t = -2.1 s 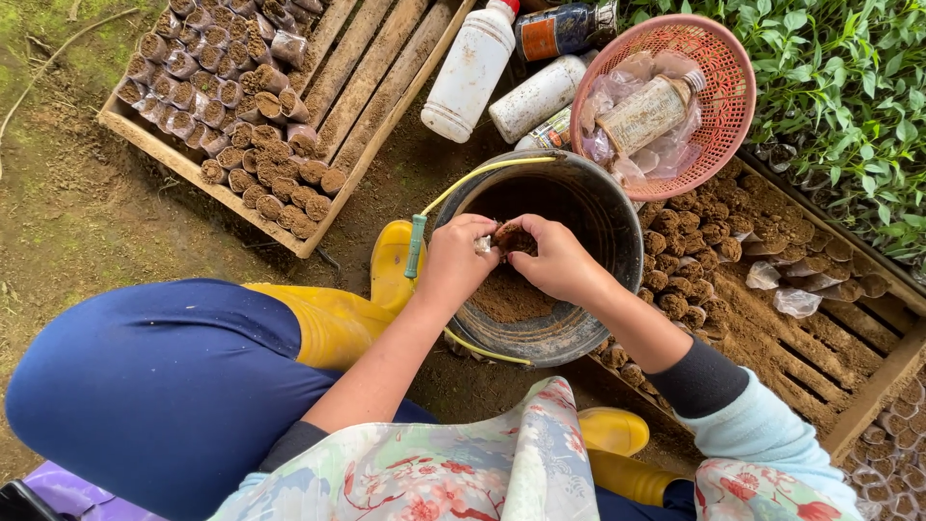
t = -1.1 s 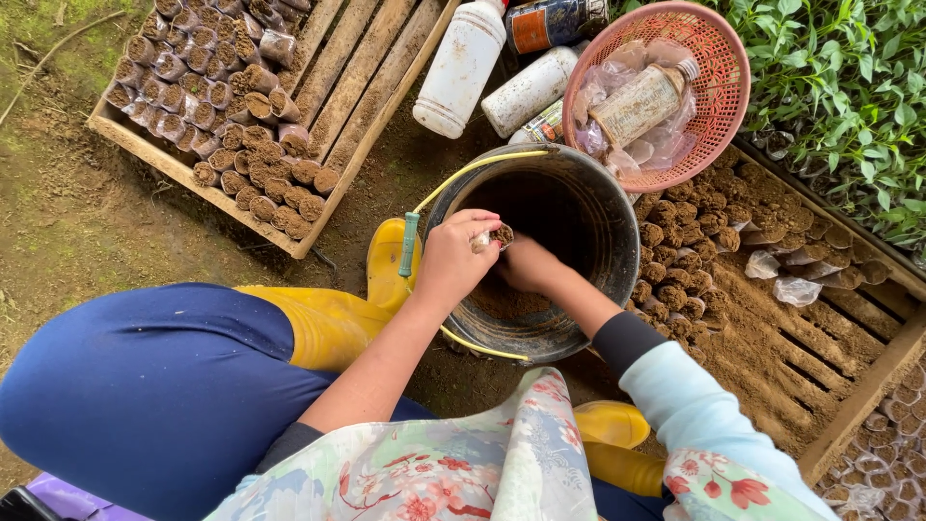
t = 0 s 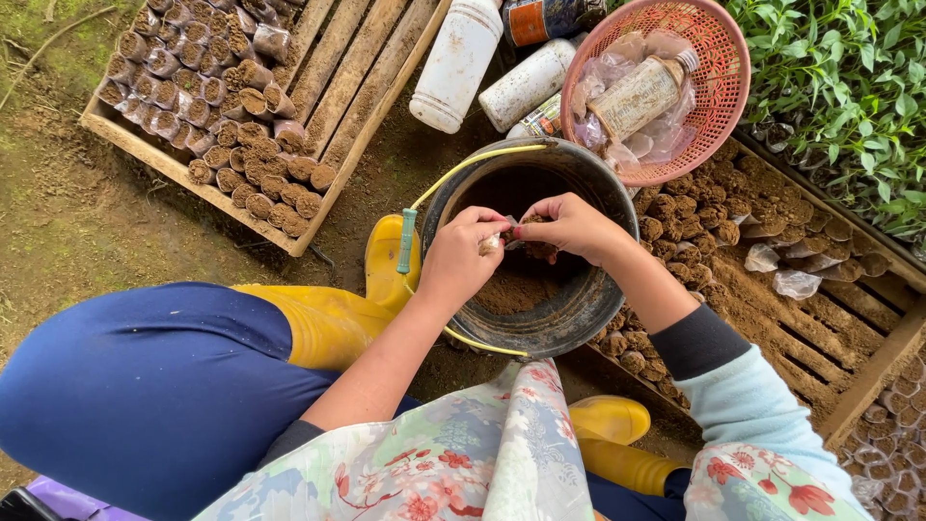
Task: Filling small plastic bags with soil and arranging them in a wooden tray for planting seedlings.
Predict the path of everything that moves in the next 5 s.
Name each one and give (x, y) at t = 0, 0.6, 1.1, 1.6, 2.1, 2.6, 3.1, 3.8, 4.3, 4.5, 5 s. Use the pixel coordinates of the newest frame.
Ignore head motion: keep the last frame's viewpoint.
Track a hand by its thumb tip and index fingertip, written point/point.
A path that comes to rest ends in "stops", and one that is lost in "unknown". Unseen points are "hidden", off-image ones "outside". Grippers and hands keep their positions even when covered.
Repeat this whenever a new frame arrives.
small clear plastic seedling bag: (511, 233) (510, 233) (514, 230) (525, 220) (529, 218) (516, 235) (499, 223) (503, 226) (509, 232) (511, 235) (514, 239)
left hand: (498, 241)/(510, 224) (506, 239)/(512, 215) (507, 240)/(516, 211) (510, 220)/(508, 211) (490, 208)/(486, 252) (522, 248)/(526, 210) (506, 232)/(510, 206) (520, 237)/(516, 210) (520, 230)/(514, 214) (511, 245)/(514, 221) (510, 250)/(519, 211)
right hand: (512, 234)/(519, 235) (529, 237)/(518, 218) (520, 227)/(524, 199) (538, 221)/(532, 196) (547, 217)/(534, 194) (535, 228)/(523, 192) (523, 204)/(519, 193) (517, 291)/(505, 265) (520, 230)/(525, 218) (524, 232)/(525, 222) (531, 224)/(528, 214)

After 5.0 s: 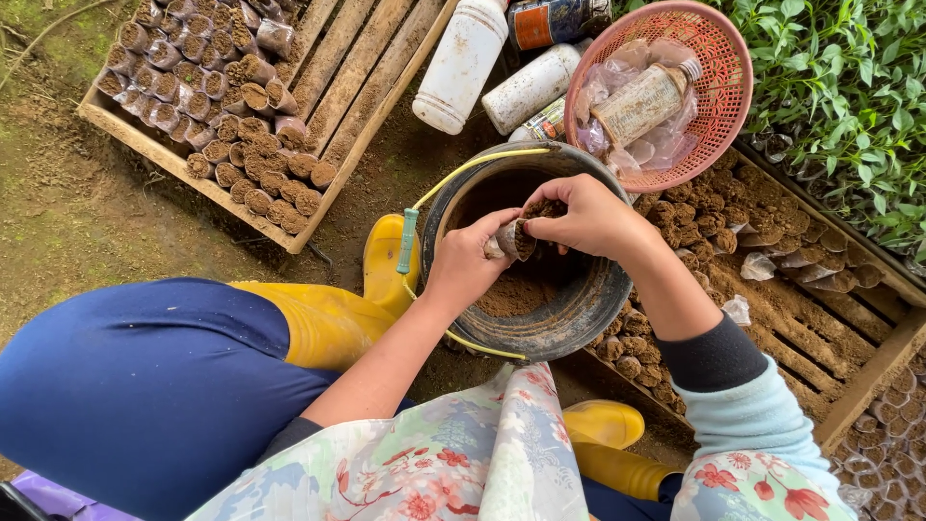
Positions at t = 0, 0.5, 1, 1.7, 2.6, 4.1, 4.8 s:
left hand: (511, 251)/(521, 212) (508, 259)/(521, 210) (511, 255)/(525, 227) (513, 254)/(522, 232) (531, 239)/(524, 215) (526, 240)/(521, 215) (518, 245)/(513, 220)
right hand: (533, 226)/(530, 215) (530, 230)/(528, 214) (526, 236)/(516, 217) (529, 240)/(515, 225) (533, 230)/(529, 215) (541, 229)/(529, 203) (566, 247)/(496, 199)

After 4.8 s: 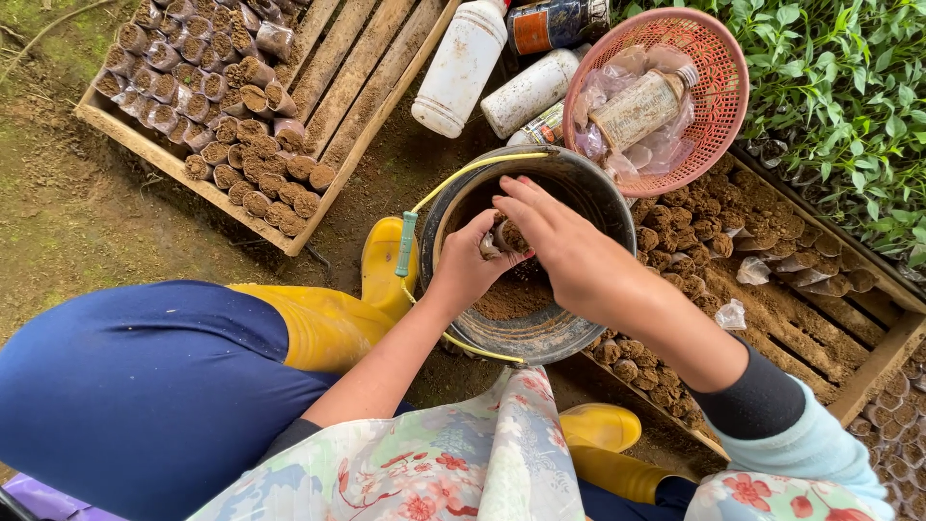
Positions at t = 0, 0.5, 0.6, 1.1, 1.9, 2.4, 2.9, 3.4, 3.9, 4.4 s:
small clear plastic seedling bag: (509, 236) (519, 238) (520, 242) (561, 286) (711, 275) (721, 278) (759, 292) hidden hidden hidden
small whitish plastic seedling bag: (489, 247) (495, 245) (500, 247) (545, 298) (580, 282) (585, 285) (582, 293) (579, 304) (573, 259) (552, 241)
left hand: (517, 247)/(512, 222) (530, 251)/(513, 192) (530, 256)/(514, 196) (575, 313)/(587, 250) (612, 282)/(597, 302) (613, 291)/(598, 306) (608, 270)/(579, 291) (582, 252)/(598, 289) (552, 222)/(562, 247) (537, 236)/(540, 237)
right hand: (566, 249)/(497, 201) (574, 249)/(514, 177) (553, 266)/(501, 208) (580, 319)/(562, 290) (713, 289)/(714, 275) (740, 303)/(724, 268) (774, 315)/(752, 286) (582, 313)/(583, 276) (602, 287)/(625, 245) (559, 260)/(577, 231)

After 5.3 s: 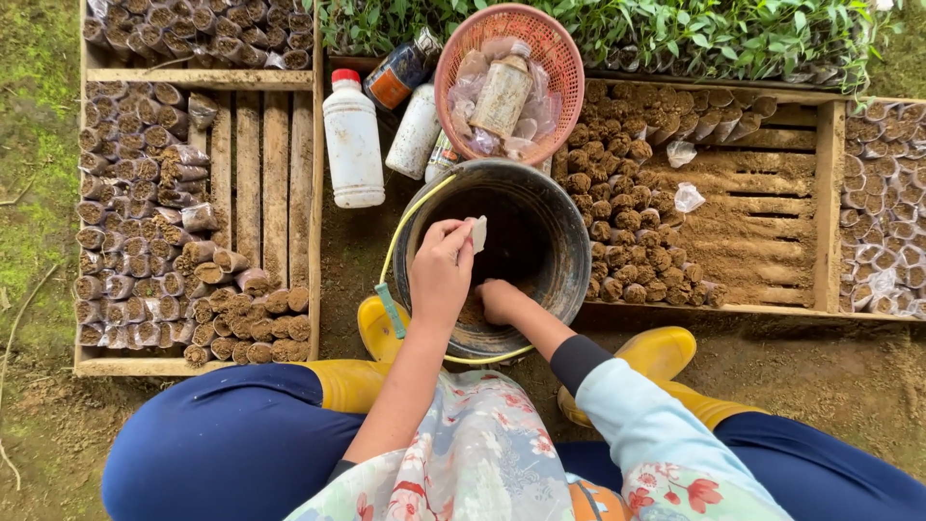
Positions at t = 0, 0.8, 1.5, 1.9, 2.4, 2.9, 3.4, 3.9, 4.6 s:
small whitish plastic seedling bag: (477, 234) (479, 249) (484, 248) (488, 250) (481, 253) (481, 254) (480, 248) (479, 255) (484, 261)
left hand: (467, 240)/(472, 225) (473, 260)/(474, 240) (478, 259)/(479, 231) (477, 259)/(480, 236) (474, 262)/(478, 239) (474, 264)/(477, 242) (475, 262)/(474, 237) (476, 266)/(479, 243) (487, 266)/(493, 243)
right hand: (485, 312)/(479, 298) (481, 257)/(475, 237) (498, 251)/(497, 232) (499, 247)/(494, 239) (483, 312)/(489, 297) (496, 277)/(490, 266) (497, 247)/(499, 229) (490, 304)/(490, 301) (492, 257)/(501, 240)

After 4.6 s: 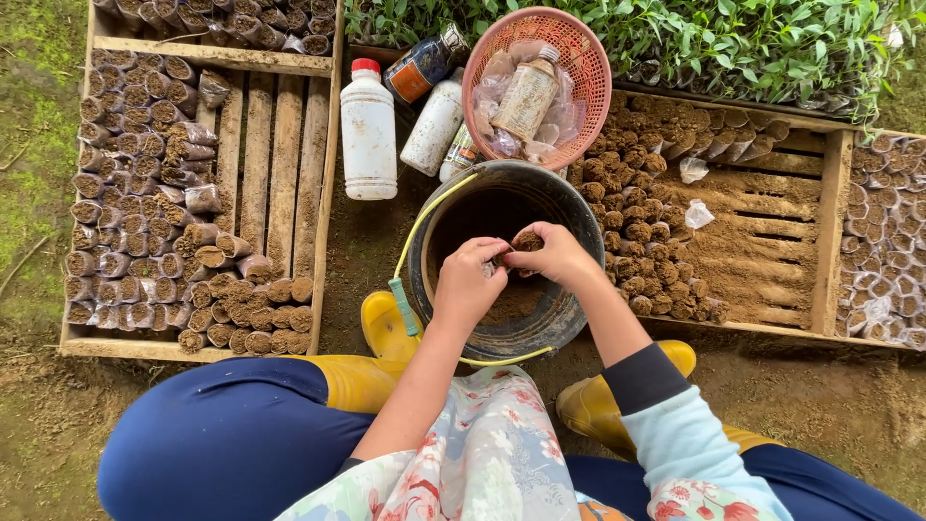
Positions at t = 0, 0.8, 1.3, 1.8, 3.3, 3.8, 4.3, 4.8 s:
small whitish plastic seedling bag: (496, 263) (502, 262) (501, 263) (503, 262) (506, 253) (502, 254) (517, 263) (583, 280)
left hand: (500, 269)/(507, 246) (518, 273)/(513, 247) (518, 275)/(514, 256) (518, 271)/(515, 248) (516, 259)/(513, 239) (516, 259)/(514, 236) (534, 275)/(515, 225) (594, 298)/(593, 235)
right hand: (505, 260)/(514, 244) (526, 254)/(522, 238) (528, 265)/(508, 256) (520, 258)/(518, 228) (531, 252)/(517, 231) (567, 295)/(512, 234) (584, 290)/(520, 223) (613, 287)/(589, 278)

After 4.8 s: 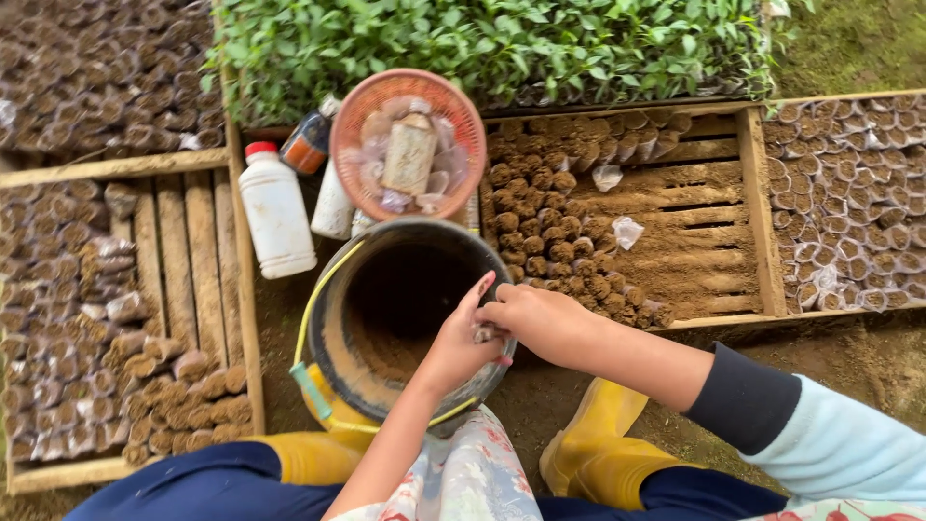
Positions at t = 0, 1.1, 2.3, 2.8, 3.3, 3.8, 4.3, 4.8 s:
small whitish plastic seedling bag: (488, 327) (573, 194) hidden hidden hidden hidden hidden hidden
crumpled clear plastic bag: (606, 177) (606, 177) (625, 223) (567, 245) (488, 276) (374, 321) (366, 308) (364, 308)
crumpled clear plastic bag: (627, 232) hidden (634, 232) (506, 311) (409, 304) (383, 316) (378, 295) (382, 298)
left hand: (500, 344)/(493, 277) (562, 307)/(579, 309) (551, 293)/(558, 329) (487, 277)/(498, 264) (365, 328)/(388, 336) (389, 311)/(392, 306) (383, 294)/(388, 292) (377, 294)/(377, 291)
right hand: (519, 327)/(492, 324) (587, 207)/(570, 179) (626, 236)/(620, 231) (514, 319)/(503, 315) (422, 281)/(416, 259) (397, 291)/(405, 270) (404, 298)/(404, 274) (416, 278)/(416, 276)

